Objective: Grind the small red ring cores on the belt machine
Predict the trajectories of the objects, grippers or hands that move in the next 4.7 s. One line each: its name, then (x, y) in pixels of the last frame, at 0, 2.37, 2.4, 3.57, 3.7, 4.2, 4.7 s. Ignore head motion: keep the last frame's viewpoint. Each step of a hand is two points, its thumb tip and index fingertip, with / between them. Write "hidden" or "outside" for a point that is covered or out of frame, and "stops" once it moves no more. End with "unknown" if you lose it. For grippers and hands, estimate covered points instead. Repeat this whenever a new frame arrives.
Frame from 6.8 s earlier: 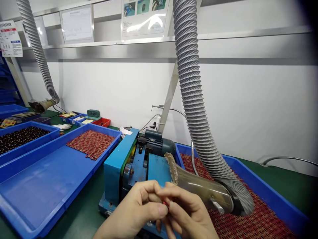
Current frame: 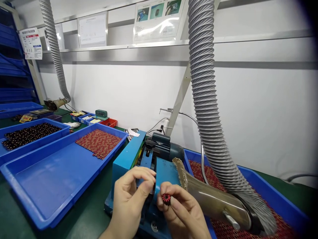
left hand: (152, 177)/(154, 187) (163, 189)/(164, 195) (161, 187)/(163, 194) (157, 183)/(160, 193) (148, 179)/(152, 186) (160, 189)/(167, 201) (172, 196)/(171, 196)

